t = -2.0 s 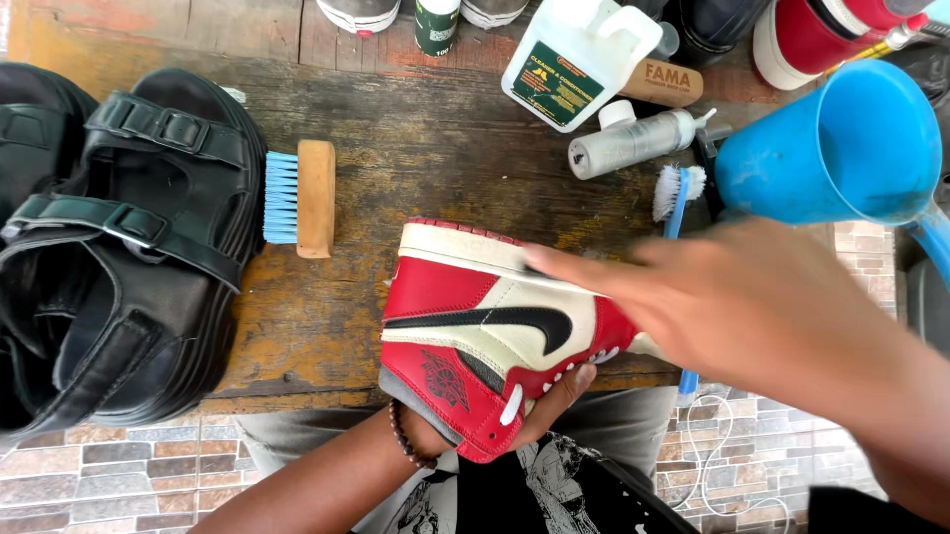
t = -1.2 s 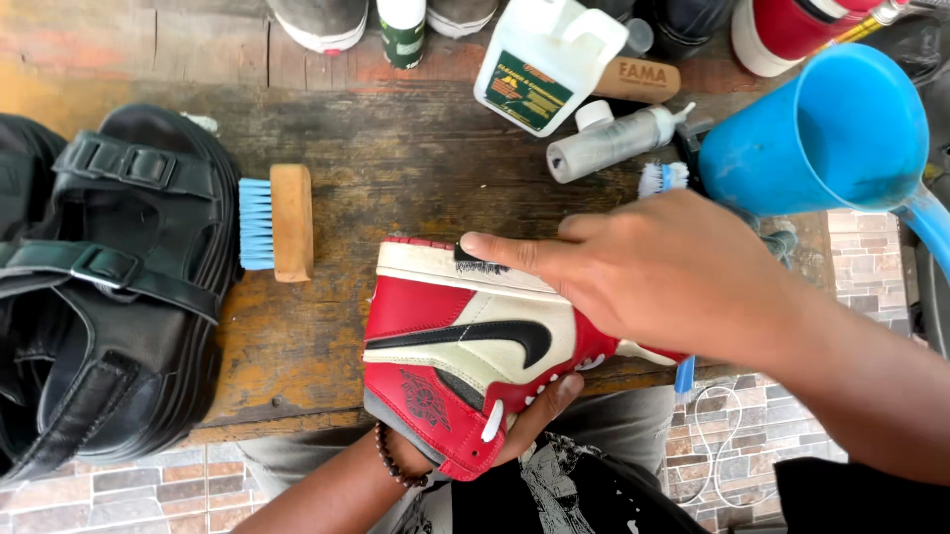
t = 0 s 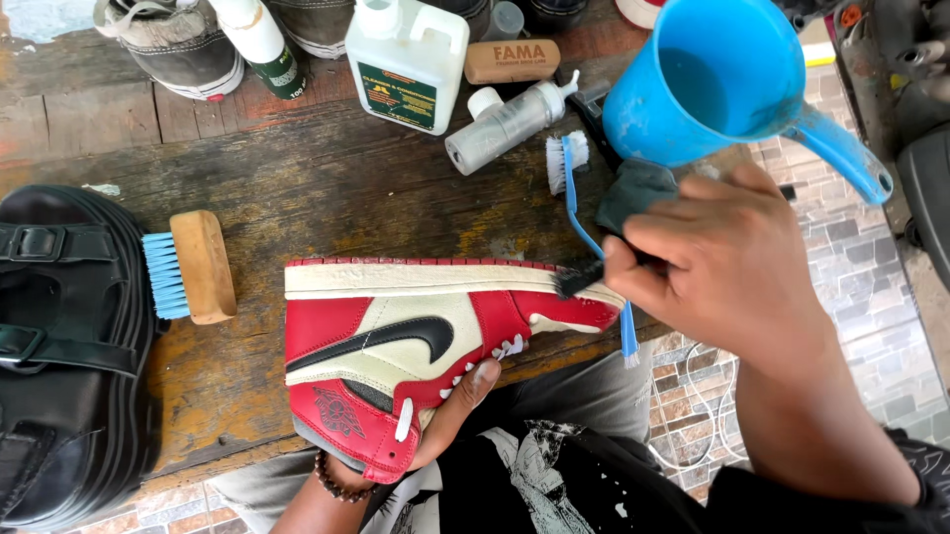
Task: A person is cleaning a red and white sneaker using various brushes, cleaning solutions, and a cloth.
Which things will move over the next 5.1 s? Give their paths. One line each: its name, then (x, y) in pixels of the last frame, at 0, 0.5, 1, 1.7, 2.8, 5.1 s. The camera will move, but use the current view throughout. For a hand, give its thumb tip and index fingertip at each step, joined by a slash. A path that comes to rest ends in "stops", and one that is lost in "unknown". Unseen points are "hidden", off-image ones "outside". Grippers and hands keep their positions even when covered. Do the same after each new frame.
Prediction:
red and white high-top sneaker: (419, 347) (418, 349) (425, 347) (417, 349) (415, 347) (352, 355)
small black brush: (582, 277) (569, 279) (556, 268) (430, 271) (486, 283) (455, 268)
left hand: (452, 373)/(493, 368) (450, 377)/(481, 362) (464, 376)/(497, 368) (458, 380)/(489, 368) (454, 373)/(487, 363) (435, 368)/(425, 324)
right hand: (615, 219)/(663, 278) (611, 223)/(645, 282) (590, 213)/(633, 271) (438, 248)/(510, 248) (495, 268)/(572, 287) (480, 261)/(546, 294)

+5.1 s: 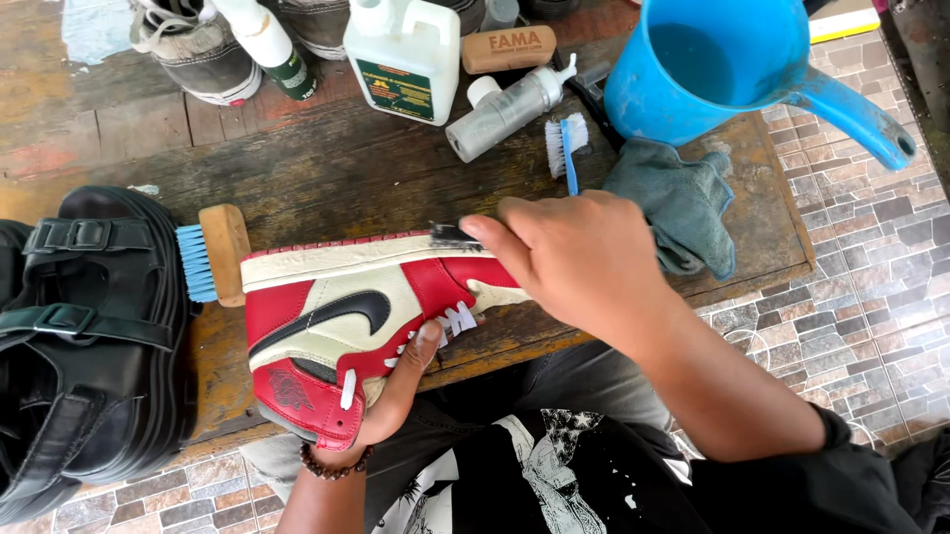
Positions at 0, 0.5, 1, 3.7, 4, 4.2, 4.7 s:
small black brush: (454, 236) (450, 240) (532, 245) (520, 237) (495, 228) (511, 228) (491, 234)
left hand: (443, 336)/(432, 295) (443, 329)/(447, 301) (417, 339)/(436, 310) (435, 328)/(447, 303) (447, 326)/(445, 306) (443, 328)/(442, 309) (453, 331)/(449, 304)
right hand: (478, 228)/(544, 259) (467, 231)/(539, 260) (556, 236)/(607, 277) (532, 234)/(597, 267) (513, 214)/(575, 250) (528, 216)/(583, 250) (517, 217)/(567, 255)

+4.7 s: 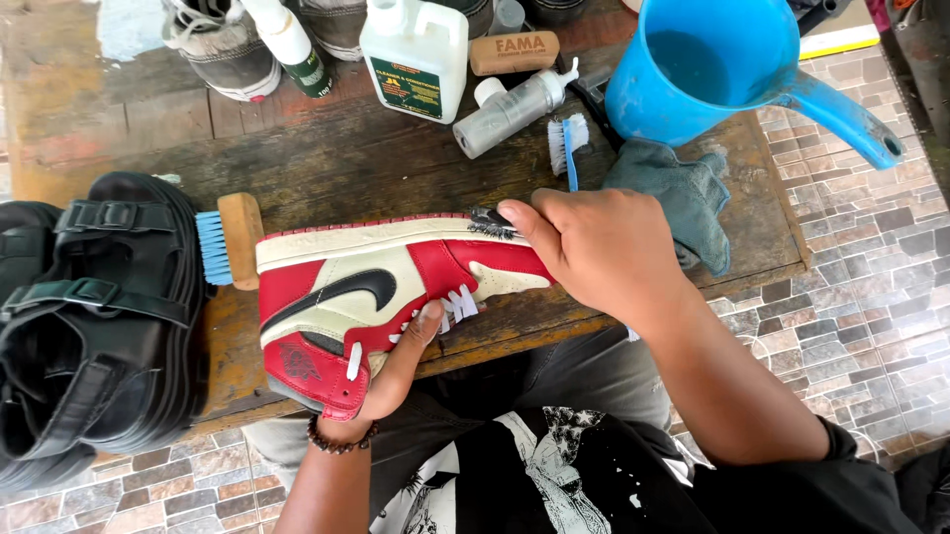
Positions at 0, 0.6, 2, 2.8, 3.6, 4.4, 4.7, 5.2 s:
red and white high-top sneaker: (374, 300) (376, 298) (371, 300) (376, 298) (378, 295) (414, 288) (423, 282) (426, 290)
small black brush: (493, 225) (499, 225) (415, 277) (470, 231) (619, 203) hidden hidden hidden
blue long-handled brush with white bristles: (572, 169) (572, 169) (572, 169) (572, 169) (572, 169) (609, 244) (513, 260) (496, 274)
left hand: (455, 318)/(452, 293) (455, 318)/(448, 290) (425, 295)/(408, 260) (417, 294)/(397, 257) (442, 313)/(425, 269) (388, 298)/(454, 285) (403, 300)/(459, 286) (431, 311)/(471, 299)
right hand: (518, 209)/(565, 248) (526, 221)/(562, 249) (438, 270)/(492, 281) (491, 222)/(544, 236) (610, 212)/(611, 186) (609, 264)/(603, 262) (529, 276)/(513, 229) (527, 286)/(505, 262)

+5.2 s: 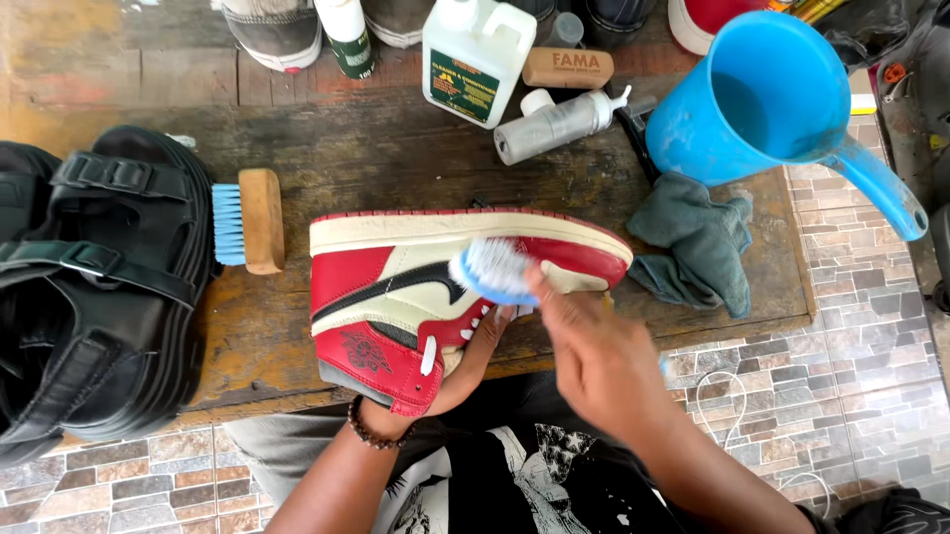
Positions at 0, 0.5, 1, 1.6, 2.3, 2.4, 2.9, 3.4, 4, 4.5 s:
blue long-handled brush with white bristles: (546, 300) (604, 254) (596, 296) (619, 311) (679, 311) (670, 304) (652, 291) (684, 314) (692, 331) (694, 317)
left hand: (434, 315)/(481, 309) (451, 320)/(486, 310) (466, 323)/(494, 310) (471, 327)/(507, 306) (451, 327)/(498, 311) (460, 330)/(500, 311) (450, 324)/(490, 316) (460, 329)/(495, 316) (455, 333)/(504, 318) (458, 335)/(494, 310)
right hand: (559, 310)/(540, 282) (608, 286)/(590, 241) (592, 332)/(578, 311) (619, 323)/(620, 278) (634, 328)/(638, 285) (621, 323)/(626, 282) (604, 305)/(601, 257) (650, 332)/(658, 290) (667, 345)/(674, 311) (659, 334)/(661, 301)

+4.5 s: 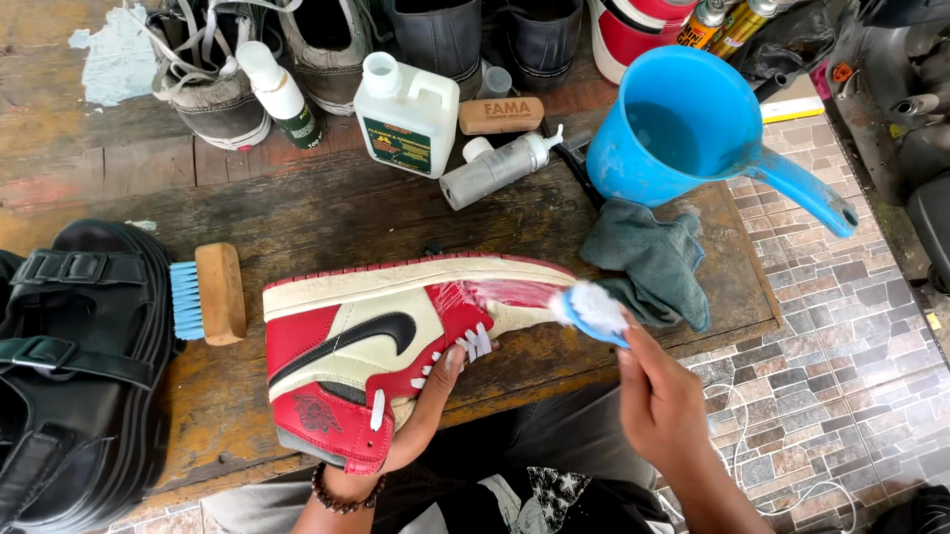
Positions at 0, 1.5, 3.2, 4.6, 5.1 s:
red and white high-top sneaker: (389, 347) (393, 342) (403, 342) (405, 337) (389, 339)
blue long-handled brush with white bristles: (629, 344) (480, 318) (524, 314) (445, 365) (453, 345)
left hand: (422, 385)/(453, 355) (427, 360)/(453, 340) (443, 369)/(476, 353) (449, 365)/(461, 343) (463, 353)/(456, 342)
right hand: (621, 361)/(618, 327) (483, 340)/(462, 285) (517, 350)/(499, 323) (473, 361)/(409, 319) (475, 350)/(412, 307)

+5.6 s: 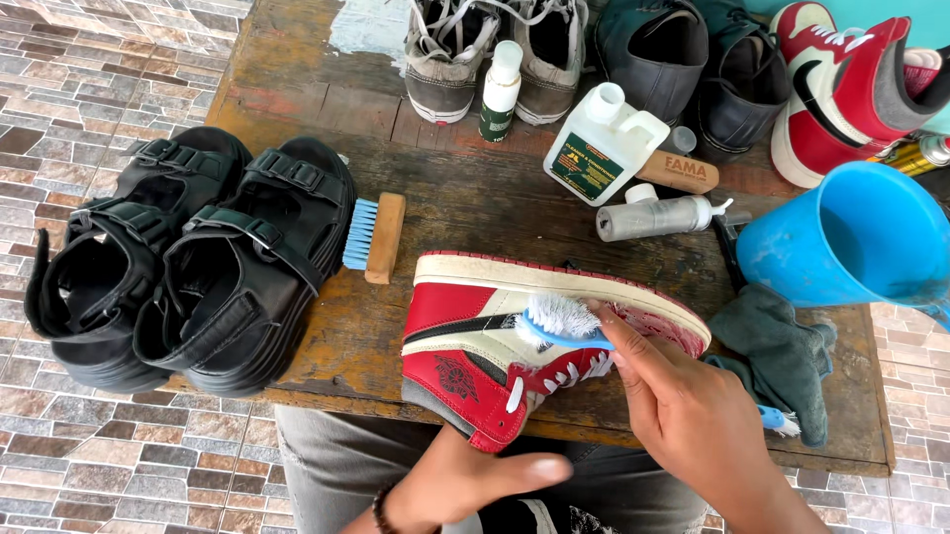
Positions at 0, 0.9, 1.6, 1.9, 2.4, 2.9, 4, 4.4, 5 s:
red and white high-top sneaker: (520, 338) (539, 341) (539, 343) (536, 340) (535, 342) (535, 341) (530, 338) (528, 340) (536, 338)
blue long-handled brush with white bristles: (620, 349) (644, 341) (639, 366) (652, 342) (630, 334) (613, 322) (598, 309) (582, 303) (651, 314)
left hand: (555, 450)/(563, 348) (518, 386)/(523, 342) (521, 392)/(524, 346) (518, 390)/(521, 347) (523, 391)/(529, 352) (525, 389)/(526, 344) (524, 382)/(525, 337) (526, 384)/(529, 353) (517, 381)/(517, 339)
right hand: (627, 365)/(604, 313) (646, 377)/(600, 323) (622, 380)/(589, 341) (632, 369)/(594, 328) (602, 358)/(571, 319) (579, 339)/(554, 300) (559, 314)/(532, 270) (551, 306)/(522, 265) (612, 317)/(587, 267)

